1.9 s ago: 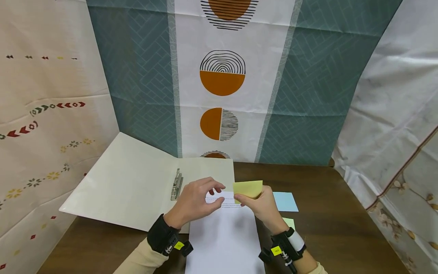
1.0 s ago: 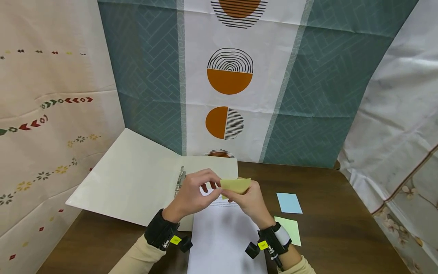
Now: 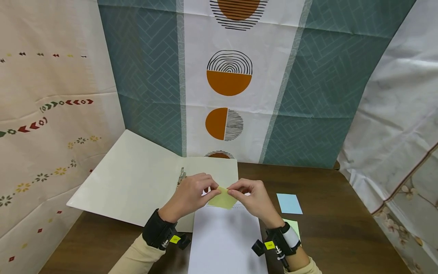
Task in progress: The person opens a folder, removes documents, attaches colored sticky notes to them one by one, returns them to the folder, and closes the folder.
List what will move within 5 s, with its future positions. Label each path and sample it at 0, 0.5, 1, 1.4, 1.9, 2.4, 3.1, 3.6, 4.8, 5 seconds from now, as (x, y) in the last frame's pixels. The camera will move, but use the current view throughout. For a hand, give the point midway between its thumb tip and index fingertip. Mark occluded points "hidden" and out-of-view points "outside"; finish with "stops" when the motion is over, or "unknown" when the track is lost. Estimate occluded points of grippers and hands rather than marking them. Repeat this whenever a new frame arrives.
yellow sticky note: (223, 199) (232, 178) (226, 182) (219, 179) (217, 178) (225, 185) (226, 185) (222, 183) (224, 181) (226, 183)
left hand: (216, 193) (213, 182) (214, 189) (209, 186) (209, 187) (218, 198) (218, 197) (211, 190) (217, 189) (220, 192)
right hand: (226, 192) (241, 176) (236, 179) (240, 173) (234, 178) (223, 186) (226, 186) (234, 180) (224, 183) (227, 183)

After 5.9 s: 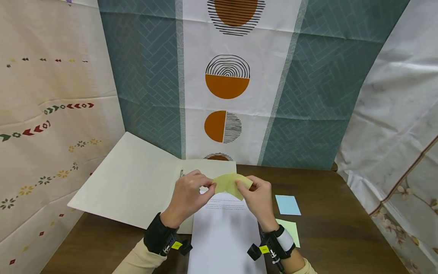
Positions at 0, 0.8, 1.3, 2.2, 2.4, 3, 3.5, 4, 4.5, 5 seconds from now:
yellow sticky note: (237, 186) (238, 184) (240, 184) (249, 177) (250, 177) (249, 177) (247, 178) (244, 182) (237, 198) (230, 204)
yellow sticky note: (222, 183) (219, 182) (218, 183) (207, 177) (205, 185) (191, 199) (179, 228) (171, 244) (178, 247) (178, 247)
left hand: (212, 186) (206, 184) (204, 183) (194, 182) (191, 189) (181, 202) (173, 227) (171, 233) (175, 234) (200, 210)
right hand: (235, 181) (236, 181) (238, 181) (249, 175) (250, 174) (249, 174) (247, 176) (244, 179) (235, 197) (230, 208)

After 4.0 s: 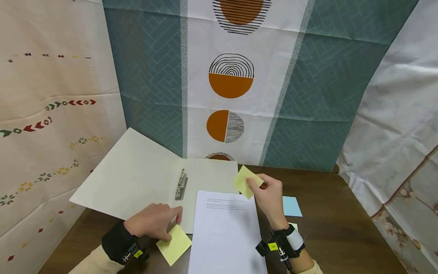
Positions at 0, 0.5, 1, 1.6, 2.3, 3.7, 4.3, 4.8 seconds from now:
yellow sticky note: (246, 182) (239, 199) (232, 205) (226, 209) (228, 222) (227, 255) (226, 258) (226, 258)
left hand: (171, 233) (176, 234) (202, 210) (215, 205) (215, 210) (212, 238) (212, 242) (211, 243)
right hand: (246, 179) (237, 197) (232, 208) (226, 219) (234, 210) (233, 242) (233, 246) (236, 245)

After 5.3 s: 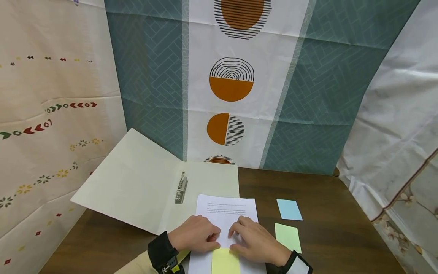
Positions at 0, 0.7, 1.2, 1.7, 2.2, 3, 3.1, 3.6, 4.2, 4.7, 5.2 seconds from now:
left hand: (212, 245) (212, 246) (213, 247) (213, 248) (221, 252) (208, 261) (206, 261) (223, 266) (210, 269) stops
right hand: (228, 245) (235, 262) (239, 259) (236, 262) (239, 261) (237, 260) (237, 260) (238, 260) (238, 262) (254, 252) (269, 248)

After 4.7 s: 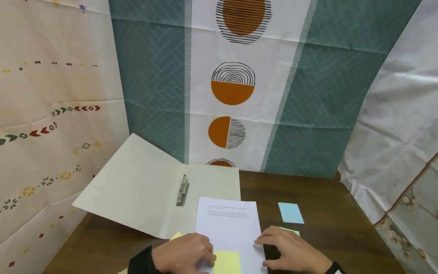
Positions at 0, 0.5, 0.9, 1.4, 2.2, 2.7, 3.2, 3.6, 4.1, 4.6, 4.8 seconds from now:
green sticky note: (292, 231) (292, 231) (292, 231) (292, 231) (288, 240) (289, 241) (290, 241) (291, 241) (292, 240) (294, 222) (293, 223)
right hand: (256, 255) (271, 251) (281, 227) (281, 230) (283, 241) (285, 242) (284, 244) (281, 232) (284, 235) (287, 218) (286, 219)

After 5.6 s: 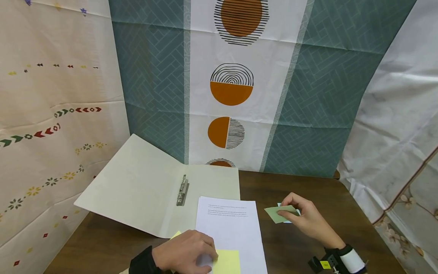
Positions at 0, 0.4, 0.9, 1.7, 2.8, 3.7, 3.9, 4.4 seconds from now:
green sticky note: (280, 214) (270, 216) (268, 212) (244, 221) (238, 214) (236, 214) (238, 219) (234, 225)
left hand: (212, 264) (213, 242) (211, 240) (230, 225) (226, 217) (223, 220) (219, 223) (221, 232)
right hand: (278, 213) (271, 215) (269, 213) (246, 220) (240, 216) (244, 220) (247, 222) (242, 227)

